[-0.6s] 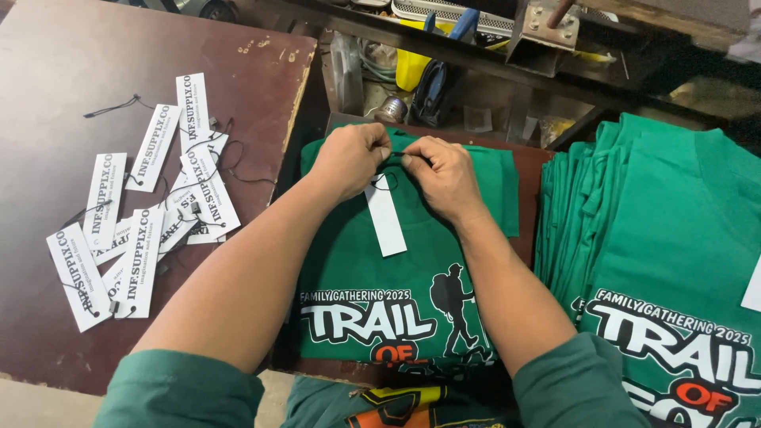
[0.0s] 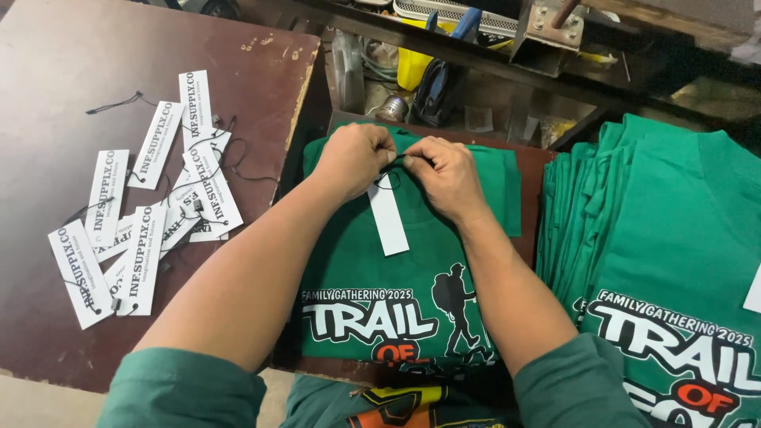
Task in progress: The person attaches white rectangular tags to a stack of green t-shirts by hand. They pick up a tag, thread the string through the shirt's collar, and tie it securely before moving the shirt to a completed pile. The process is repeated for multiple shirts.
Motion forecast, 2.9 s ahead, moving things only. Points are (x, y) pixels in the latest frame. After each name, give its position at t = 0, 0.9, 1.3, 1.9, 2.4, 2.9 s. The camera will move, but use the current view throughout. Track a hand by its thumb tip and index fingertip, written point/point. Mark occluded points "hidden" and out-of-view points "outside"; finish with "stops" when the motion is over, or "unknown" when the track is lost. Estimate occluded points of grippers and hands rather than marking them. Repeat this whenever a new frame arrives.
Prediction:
left hand: (389, 155)/(388, 158) (386, 139)/(390, 145) (386, 151)/(387, 150) (374, 137)/(374, 135) (373, 139)/(368, 139) (366, 133)/(374, 139)
right hand: (403, 157)/(405, 160) (403, 156)/(406, 160) (403, 157)/(405, 159) (404, 157)/(407, 160) (405, 155)/(406, 158) (408, 157)/(406, 142)

